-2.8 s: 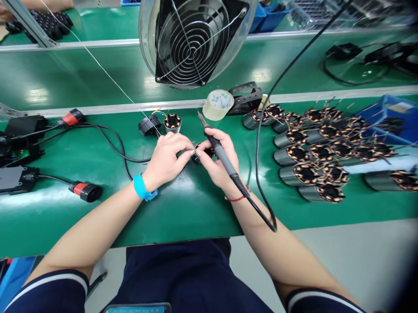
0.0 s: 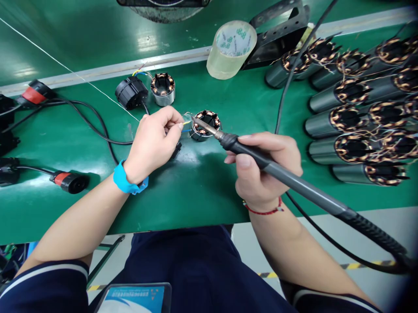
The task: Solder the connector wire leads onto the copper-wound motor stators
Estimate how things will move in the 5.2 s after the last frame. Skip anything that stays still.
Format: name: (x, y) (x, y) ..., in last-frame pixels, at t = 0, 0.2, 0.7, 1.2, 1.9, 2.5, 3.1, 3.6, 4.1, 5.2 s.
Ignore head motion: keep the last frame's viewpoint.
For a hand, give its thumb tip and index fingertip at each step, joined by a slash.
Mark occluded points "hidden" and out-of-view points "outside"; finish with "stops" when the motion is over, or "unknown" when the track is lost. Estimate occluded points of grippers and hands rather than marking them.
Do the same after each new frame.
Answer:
soldering iron: (281, 172) (280, 174) (282, 176) (281, 176) (233, 135) (211, 144) (227, 138) (221, 139) (233, 133) (284, 189)
black connector cap with wire leads: (175, 150) (175, 150) (175, 150) (175, 151) (175, 150) (173, 150) hidden hidden hidden (173, 137)
left hand: (179, 126)/(180, 130) (179, 126)/(180, 130) (179, 125)/(178, 131) (178, 126)/(179, 131) (177, 126)/(180, 130) (177, 124)/(181, 130) (188, 130)/(192, 131) (181, 127)/(184, 133) stops
right hand: (232, 156)/(238, 140) (231, 157)/(234, 141) (230, 156)/(233, 142) (234, 156)/(238, 139) (206, 124)/(208, 91) (193, 134)/(194, 104) (197, 130)/(207, 94) (196, 136)/(198, 100) (208, 127)/(213, 92) (240, 166)/(239, 158)

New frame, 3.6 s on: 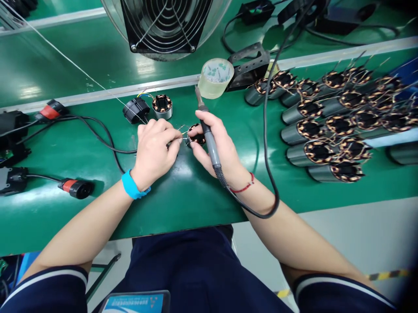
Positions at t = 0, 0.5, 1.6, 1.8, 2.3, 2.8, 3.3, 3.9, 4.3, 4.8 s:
soldering iron: (212, 146) (220, 141) (259, 181) (258, 181) (259, 180) (245, 149) (218, 143) (233, 135) (211, 161) (221, 151)
copper-wound stator: (195, 136) (196, 135) (199, 135) (199, 135) (199, 135) (198, 135) (195, 136) (212, 157) (197, 157) (200, 153)
left hand: (179, 137)/(181, 142) (177, 137)/(180, 141) (180, 136)/(179, 141) (181, 135)/(180, 141) (180, 135)/(180, 141) (180, 135)/(180, 139) (177, 131)/(179, 132) (182, 167)/(175, 139) (182, 167)/(186, 138) (185, 170)/(188, 136)
right hand: (191, 144)/(192, 115) (200, 136)/(203, 111) (227, 166)/(225, 159) (227, 166)/(225, 159) (229, 165)/(226, 156) (215, 137)/(208, 116) (200, 141)/(197, 116) (202, 141)/(208, 118) (193, 152)/(187, 135) (198, 147)/(194, 129)

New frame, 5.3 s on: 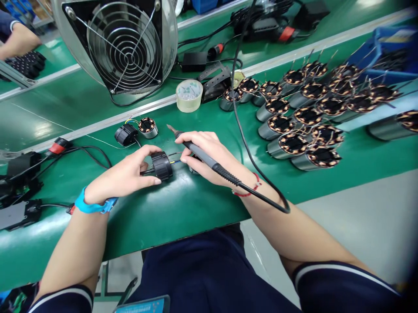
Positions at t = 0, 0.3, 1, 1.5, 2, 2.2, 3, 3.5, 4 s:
soldering iron: (202, 156) (218, 153) (209, 158) (205, 157) (203, 160) (201, 161) (360, 34) (271, 49) (239, 66)
copper-wound stator: (194, 163) (198, 165) (195, 164) (192, 164) (190, 160) (190, 161) (167, 149) stops
black connector cap with wire leads: (161, 166) (166, 177) (170, 175) (170, 176) (174, 179) (173, 180) (159, 166) stops
left hand: (162, 181)/(164, 153) (165, 165)/(166, 159) (187, 152)/(182, 164) (192, 160)/(184, 165) (196, 161)/(185, 166) (189, 160)/(186, 167) (137, 157)/(135, 146) (69, 207)/(72, 201) (71, 208)/(75, 203)
right hand: (186, 156)/(176, 146) (197, 155)/(191, 138) (201, 157)/(193, 140) (203, 157)/(193, 141) (200, 165)/(190, 143) (197, 162)/(188, 145) (324, 34)/(321, 42) (266, 35)/(257, 47) (250, 23)/(247, 37)

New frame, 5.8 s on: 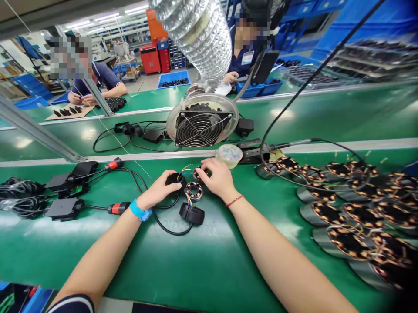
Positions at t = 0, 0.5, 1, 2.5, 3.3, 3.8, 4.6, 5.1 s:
black connector cap with wire leads: (174, 182) (178, 185) (176, 183) (175, 191) (173, 185) (174, 186) stops
left hand: (180, 183)/(178, 175) (180, 189)/(182, 169) (178, 187)/(180, 171) (195, 179)/(188, 183) (186, 175)/(183, 176) stops
right hand: (196, 170)/(200, 174) (178, 182)/(181, 182) (183, 178)/(186, 179) (192, 173)/(190, 175) (191, 177)/(191, 176) (189, 175)/(188, 178) (188, 175)/(187, 177) (192, 174)/(192, 179)

